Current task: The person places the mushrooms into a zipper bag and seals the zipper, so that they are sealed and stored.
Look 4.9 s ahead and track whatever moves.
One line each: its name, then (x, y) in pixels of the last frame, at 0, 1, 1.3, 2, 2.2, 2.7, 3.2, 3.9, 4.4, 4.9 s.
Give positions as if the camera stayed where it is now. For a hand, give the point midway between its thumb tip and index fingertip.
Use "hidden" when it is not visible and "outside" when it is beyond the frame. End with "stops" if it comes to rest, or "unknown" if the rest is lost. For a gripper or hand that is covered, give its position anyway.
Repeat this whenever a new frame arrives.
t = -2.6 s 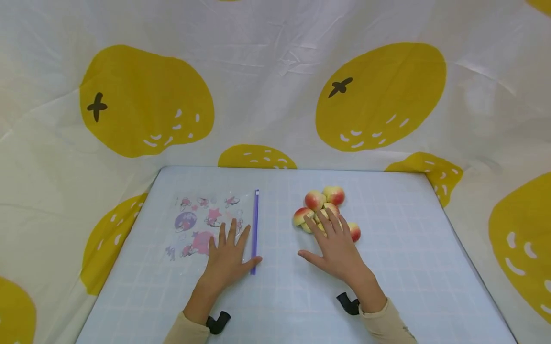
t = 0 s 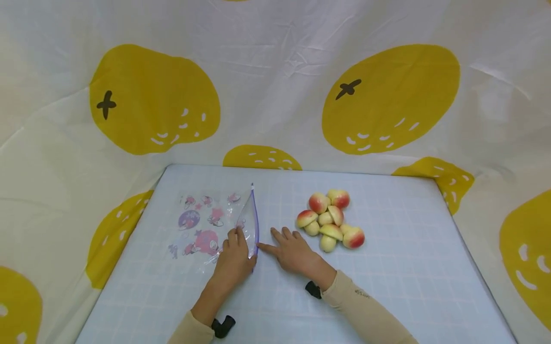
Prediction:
left hand: (245, 243) (239, 242) (241, 242) (244, 242) (245, 243) (248, 253) (246, 252) (238, 254) stops
right hand: (266, 251) (265, 251) (265, 251) (287, 238) (297, 236) (269, 246) (261, 249) (262, 248) (262, 248) (300, 230)

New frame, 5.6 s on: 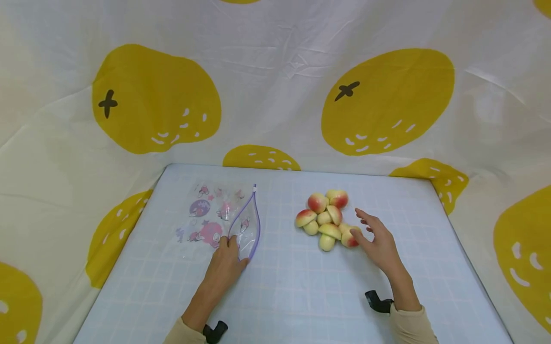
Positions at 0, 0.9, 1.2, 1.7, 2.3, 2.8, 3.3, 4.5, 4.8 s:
red and yellow mushroom: (350, 236) (351, 235) (352, 235) (354, 226) (328, 216) (293, 213) (263, 217) (249, 211) (239, 211)
right hand: (355, 223) (354, 232) (357, 232) (359, 225) (332, 217) (296, 214) (263, 217) (258, 210) (248, 219)

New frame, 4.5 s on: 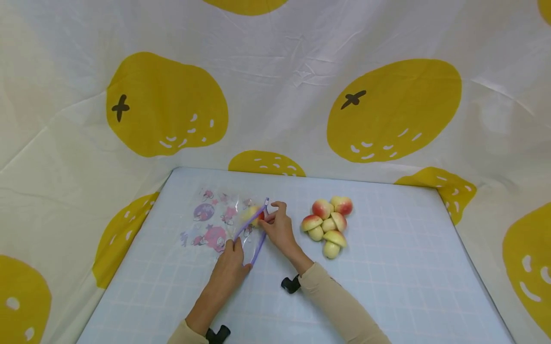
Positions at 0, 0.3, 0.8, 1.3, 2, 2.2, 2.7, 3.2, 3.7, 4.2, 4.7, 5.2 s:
red and yellow mushroom: (254, 216) (243, 216) stops
red and yellow mushroom: (333, 244) (333, 244) (333, 244) (333, 244) (333, 244) (333, 244) (333, 244) (333, 244) (333, 244) (333, 244) (334, 242) (325, 235)
right hand: (263, 214) (252, 223) (262, 224) (295, 224) (333, 223) (343, 222) (352, 227) (344, 238) (340, 240) (341, 240) (342, 239) (333, 231)

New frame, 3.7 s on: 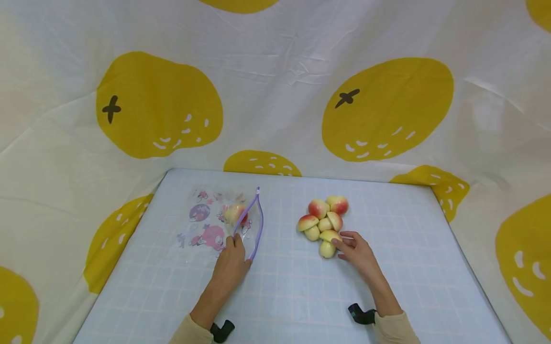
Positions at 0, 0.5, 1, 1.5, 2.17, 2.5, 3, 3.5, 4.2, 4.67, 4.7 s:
red and yellow mushroom: (329, 243) (329, 243) (330, 241) (320, 234) (291, 220) (272, 223) (259, 223) (258, 225) (248, 230) stops
right hand: (337, 239) (337, 239) (338, 237) (329, 230) (297, 217) (277, 219) (264, 219) (264, 222) (262, 226) (279, 225) (280, 225)

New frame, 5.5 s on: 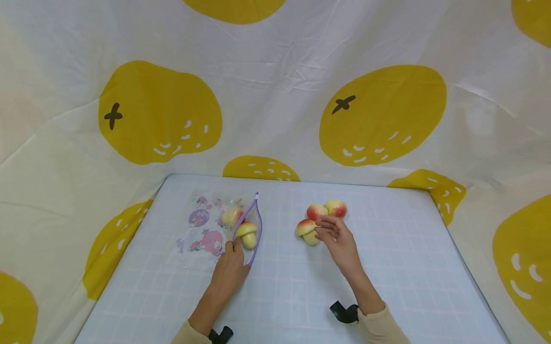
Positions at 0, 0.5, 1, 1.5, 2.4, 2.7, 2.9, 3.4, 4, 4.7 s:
red and yellow mushroom: (329, 226) (329, 226) (329, 226) (329, 227) (309, 229) (281, 236) (271, 239) (262, 233) (254, 235) (250, 227)
right hand: (319, 226) (341, 221) (339, 222) (336, 223) (316, 228) (287, 236) (277, 237) (267, 233) (258, 233) (262, 233)

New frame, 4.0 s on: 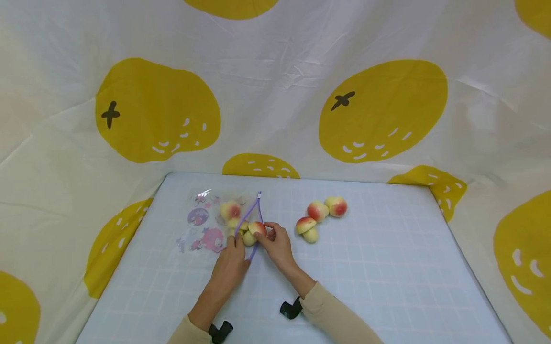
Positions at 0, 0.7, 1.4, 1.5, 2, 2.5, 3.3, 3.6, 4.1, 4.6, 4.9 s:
right hand: (257, 230) (262, 231) (275, 230) (278, 229) (295, 221) (325, 209) (348, 198) (346, 198) (341, 203) stops

